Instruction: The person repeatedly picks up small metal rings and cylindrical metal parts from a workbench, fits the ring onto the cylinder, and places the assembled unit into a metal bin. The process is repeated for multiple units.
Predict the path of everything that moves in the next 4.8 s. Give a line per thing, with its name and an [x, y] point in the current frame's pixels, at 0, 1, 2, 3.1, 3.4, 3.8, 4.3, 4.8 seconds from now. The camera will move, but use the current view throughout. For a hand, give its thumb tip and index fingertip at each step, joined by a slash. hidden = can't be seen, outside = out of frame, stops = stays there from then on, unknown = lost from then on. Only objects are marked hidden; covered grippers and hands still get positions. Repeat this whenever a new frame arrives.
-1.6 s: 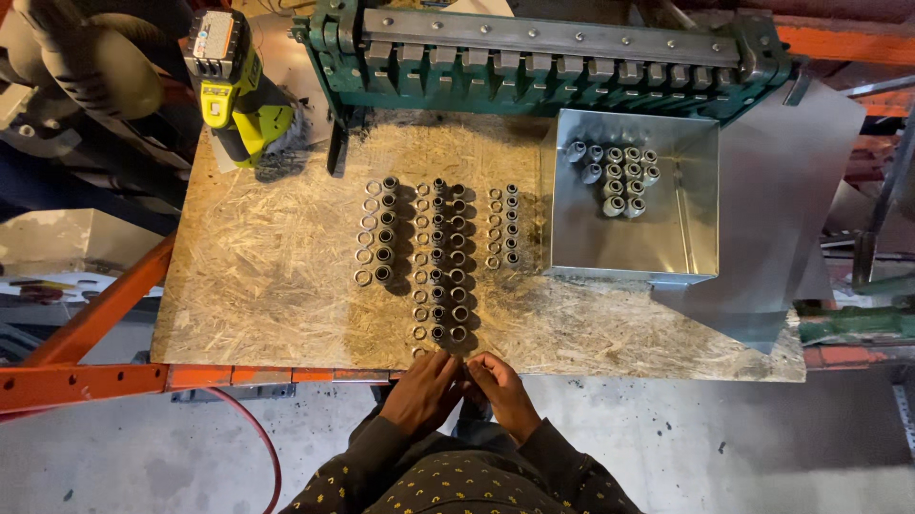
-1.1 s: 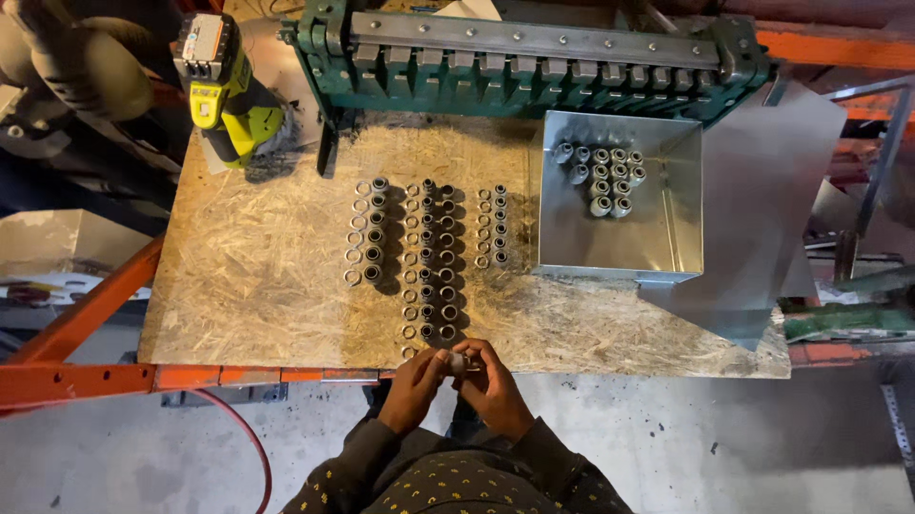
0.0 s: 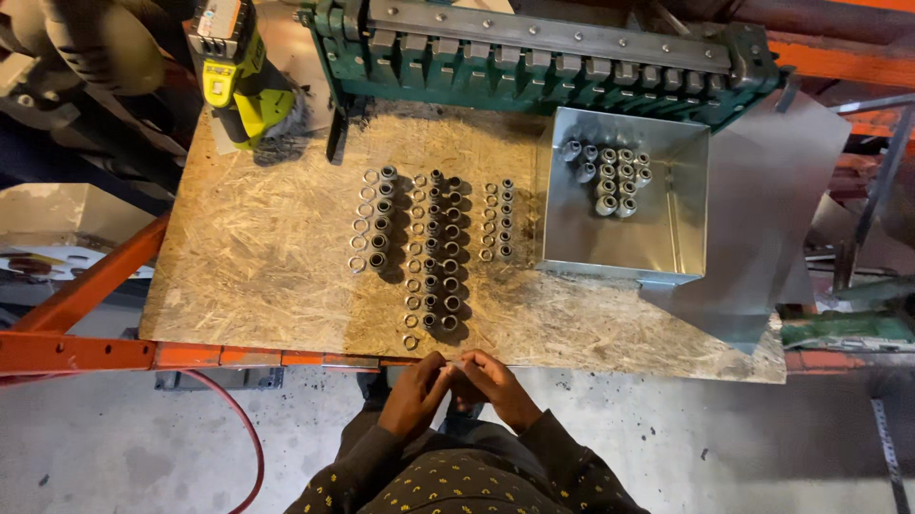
threaded metal fitting body: [449, 368] [446, 364] [431, 358] [435, 364] [425, 368] [422, 368] [435, 360] [436, 346]
cylindrical metal cap nut: [459, 366] hidden [441, 355] [446, 361] [457, 347] [453, 348] hidden hidden
left hand: [455, 370]/[442, 383] [448, 362]/[435, 384] [439, 361]/[433, 342] [435, 350]/[428, 368] [414, 350]/[414, 372] [409, 350]/[422, 372] [419, 347]/[421, 364] [418, 359]/[417, 345]
right hand: [464, 363]/[455, 369] [457, 360]/[450, 365] [439, 365]/[448, 346] [452, 371]/[451, 353] [454, 359]/[461, 337] [448, 359]/[462, 333] [424, 367]/[425, 347] [430, 354]/[438, 331]

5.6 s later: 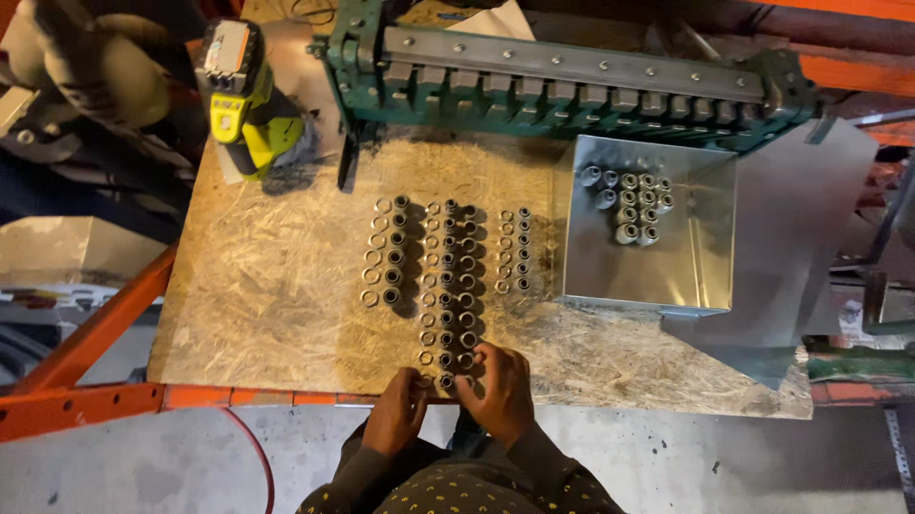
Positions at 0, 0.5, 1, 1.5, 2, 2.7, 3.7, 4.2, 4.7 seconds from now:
thin metal lock ring: [608, 196] [608, 196] [591, 240] [570, 295] [545, 364] [470, 365] [420, 339] [405, 360] [434, 359]
threaded metal fitting body: [608, 196] [608, 196] [592, 240] [573, 295] [548, 365] [475, 365] [424, 341] [409, 362] [439, 361]
cylindrical metal cap nut: [603, 201] [603, 201] [590, 246] [574, 301] [554, 370] [484, 365] [437, 343] [424, 366] [452, 364]
left hand: [424, 394]/[422, 380] [423, 385]/[416, 383] [416, 405]/[410, 394] [433, 412]/[436, 400] [541, 389]/[542, 353] [466, 353]/[462, 368] [425, 353]/[430, 333] [411, 370]/[413, 357] [438, 369]/[436, 358]
right hand: [460, 379]/[476, 353] [594, 288]/[607, 273] [605, 215]/[602, 188] [600, 215]/[603, 197] [561, 364]/[535, 357] [481, 368]/[474, 357] [433, 348]/[439, 335] [426, 385]/[435, 355] [445, 374]/[450, 354]

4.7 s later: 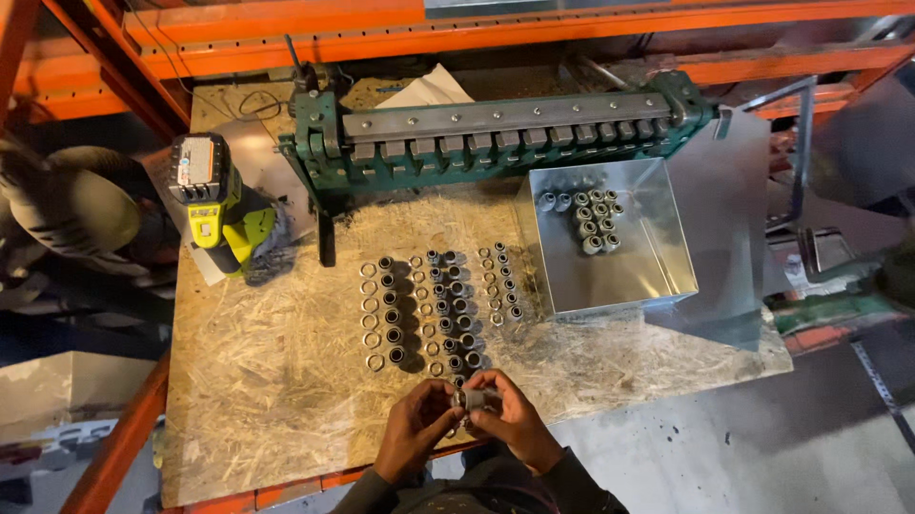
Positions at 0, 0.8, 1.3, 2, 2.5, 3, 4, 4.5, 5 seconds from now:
thin metal lock ring: [457, 400] [422, 289] [412, 252] [412, 245] stops
threaded metal fitting body: [463, 400] [484, 336] [484, 320] [481, 325] [479, 307] [479, 322] [474, 330] [473, 325] [468, 326]
cylindrical metal cap nut: [476, 400] [497, 335] [497, 320] [494, 325] [491, 306] [488, 321] [483, 327] [480, 323] [477, 323]
left hand: [462, 409]/[457, 399] [433, 296]/[426, 284] [410, 245]/[405, 252] [402, 248]/[400, 240] [483, 318]/[476, 295] [475, 333]/[475, 316] [470, 323]/[461, 346] stops
right hand: [471, 411]/[469, 391] [495, 347]/[494, 330] [496, 324]/[494, 314] [493, 330]/[491, 319] [497, 300]/[485, 305] [493, 312]/[492, 328] [492, 324]/[484, 332] [487, 323]/[471, 321] [476, 335]/[468, 319]

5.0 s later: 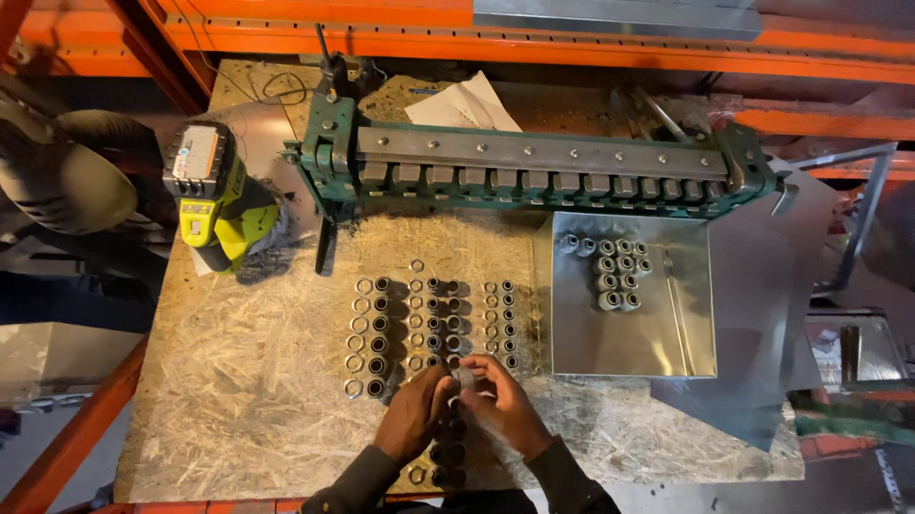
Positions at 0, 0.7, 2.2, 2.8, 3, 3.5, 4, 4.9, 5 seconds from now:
threaded metal fitting body: [456, 378] [448, 378] [444, 380] [444, 376] [440, 365] [447, 266] [438, 265] stops
cylindrical metal cap nut: [466, 377] [459, 377] [454, 379] [456, 375] [453, 364] [459, 266] stops
left hand: [450, 378]/[443, 399] [442, 373]/[438, 399] [441, 368]/[436, 397] [433, 365]/[424, 399] [430, 357]/[433, 390] [417, 346]/[423, 360] [401, 359]/[410, 367] [412, 361]/[416, 372] [413, 363]/[416, 374]
right hand: [462, 393]/[458, 368] [458, 391]/[456, 366] [458, 377]/[446, 374] [468, 370]/[462, 371] [444, 375]/[445, 360] [447, 275]/[445, 256] [439, 274]/[428, 257] [454, 270]/[452, 251] [451, 270]/[452, 249]

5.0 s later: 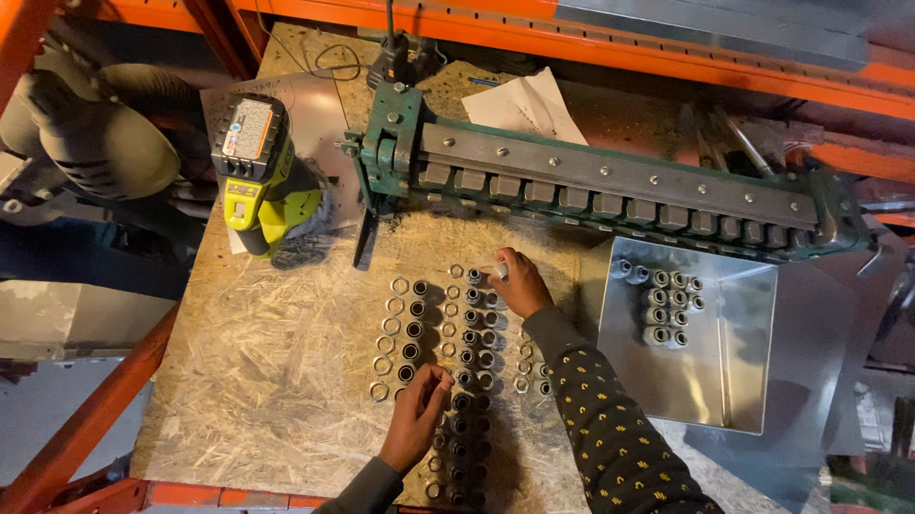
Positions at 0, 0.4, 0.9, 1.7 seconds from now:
right hand: [489, 277]/[494, 255] [487, 278]/[500, 240] [487, 281]/[480, 263] [491, 279]/[459, 260]

